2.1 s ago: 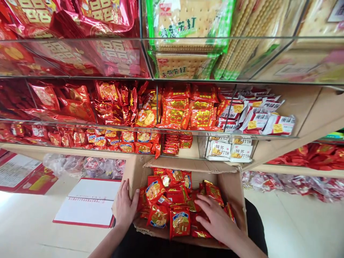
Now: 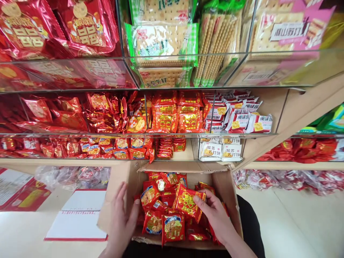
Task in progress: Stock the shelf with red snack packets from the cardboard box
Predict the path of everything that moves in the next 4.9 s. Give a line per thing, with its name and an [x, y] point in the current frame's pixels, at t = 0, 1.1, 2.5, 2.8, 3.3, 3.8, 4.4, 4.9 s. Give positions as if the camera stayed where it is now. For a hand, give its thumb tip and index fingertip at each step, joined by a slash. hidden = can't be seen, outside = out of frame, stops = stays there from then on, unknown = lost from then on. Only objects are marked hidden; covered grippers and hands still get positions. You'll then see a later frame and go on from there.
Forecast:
red and gold snack packet: [189, 202] [180, 204] [180, 147] [178, 146] [180, 149] stops
left hand: [139, 199]/[128, 184] [177, 211]/[173, 202] [131, 205]/[123, 195] [130, 205]/[122, 194] [131, 203]/[123, 192] stops
right hand: [196, 196]/[195, 198] [186, 210]/[183, 206] [179, 153]/[187, 144] [178, 151]/[182, 143] [186, 218]/[190, 194] [193, 217]/[205, 188] [258, 183]/[310, 171] [271, 190]/outside

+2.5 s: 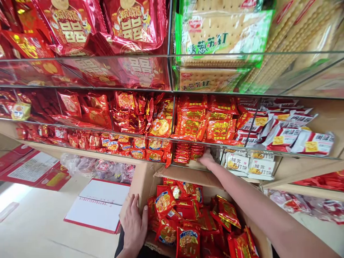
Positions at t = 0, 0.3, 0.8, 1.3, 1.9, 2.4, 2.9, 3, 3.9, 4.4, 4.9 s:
red and gold snack packet: [197, 152] [197, 152] [202, 157] stops
red and gold snack packet: [188, 209] [188, 209] [188, 209] [188, 209] [188, 209] [188, 209] [188, 209] [188, 209] [188, 209] [186, 209] [205, 223]
left hand: [144, 207]/[137, 195] [144, 207]/[136, 194] [145, 205]/[137, 192] [145, 205]/[137, 192] [145, 204]/[136, 192] [145, 204]/[137, 192] [145, 204]/[137, 192] [145, 205]/[137, 192] [162, 212]/[159, 194] [174, 207]/[175, 193] [199, 209]/[200, 202]
right hand: [196, 158]/[205, 149] [198, 158]/[201, 149] [204, 235]/[209, 208] [220, 243]/[237, 211] [323, 225]/outside [343, 238]/outside unknown

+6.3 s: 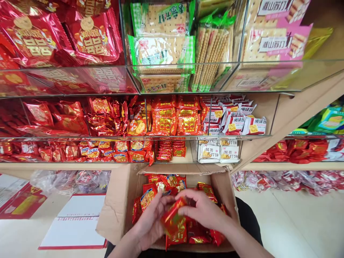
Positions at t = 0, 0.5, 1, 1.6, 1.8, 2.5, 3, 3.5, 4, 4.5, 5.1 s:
red and gold snack packet: [174, 216] [179, 152] stops
red snack packet with blue label: hidden hidden hidden hidden hidden hidden [152, 181] [172, 200] [181, 203] [183, 213] [204, 189]
left hand: [164, 191]/[176, 197] [128, 212]/[126, 206] [129, 210]/[129, 206] [141, 210]/[139, 199] [158, 200]/[152, 184] [150, 182]/[153, 174] [151, 182]/[153, 176] [168, 201]/[167, 190] [172, 199]/[171, 183] [179, 208]/[178, 206] [152, 187]/[154, 178]
right hand: [181, 206]/[177, 197] [184, 153]/[183, 151] unknown

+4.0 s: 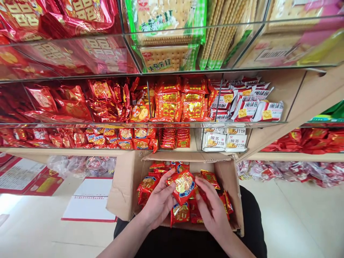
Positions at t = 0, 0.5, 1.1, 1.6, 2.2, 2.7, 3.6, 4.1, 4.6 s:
red snack packet with blue label: [183, 186] [184, 195] [206, 175] [203, 172] stops
red and gold snack packet: hidden hidden hidden [160, 167] [179, 190] [180, 141] [180, 141] [182, 144] [182, 144]
left hand: [175, 182]/[174, 168] [181, 191]/[180, 189] [155, 172]/[156, 164] [160, 166]/[158, 169] [168, 192]/[168, 193] [141, 173]/[136, 164] stops
right hand: [197, 197]/[193, 180] [192, 194]/[191, 187] [210, 172]/[214, 168] [207, 178]/[207, 175] [184, 191]/[180, 172] [185, 144]/[185, 141] [179, 148]/[188, 134] [167, 143]/[167, 137] [163, 149]/[165, 139]

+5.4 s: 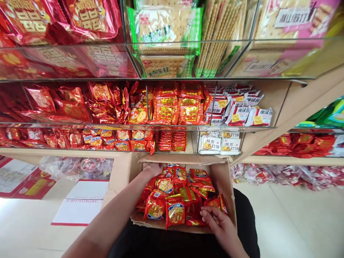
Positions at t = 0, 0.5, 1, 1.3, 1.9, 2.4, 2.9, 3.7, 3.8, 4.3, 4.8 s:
red and gold snack packet: hidden [158, 175] [180, 188] [181, 200] [179, 147] [179, 147] [179, 147] [178, 146] [179, 146] [179, 146] hidden
right hand: [203, 213]/[200, 210] [193, 217]/[190, 216] [186, 193]/[184, 188] [183, 207]/[183, 191] [185, 150]/[187, 147] [185, 151]/[183, 148] [183, 151]/[183, 148] [176, 150]/[181, 144] [175, 150]/[182, 142] [174, 150]/[186, 137] [165, 142]/[172, 135]

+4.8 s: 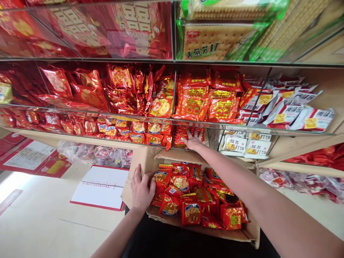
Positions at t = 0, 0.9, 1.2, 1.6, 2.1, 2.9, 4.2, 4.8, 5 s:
red and gold snack packet: hidden hidden [167, 169] [168, 169] [198, 190] [227, 177] [199, 139] [198, 144] [198, 144]
left hand: [153, 180]/[152, 174] [151, 179]/[151, 176] [161, 183]/[164, 173] [170, 166]/[171, 161] [196, 189]/[193, 185] [159, 173]/[155, 161] [151, 171]/[143, 159] [164, 183]/[170, 168] [172, 180]/[177, 170]
right hand: [181, 137]/[188, 130] [191, 140]/[195, 131] [233, 188]/[225, 181] [233, 214]/[226, 208] [213, 195]/[203, 185] [239, 183]/[239, 176] [199, 132]/[204, 134] [231, 214]/[225, 208] [226, 218]/[220, 213]

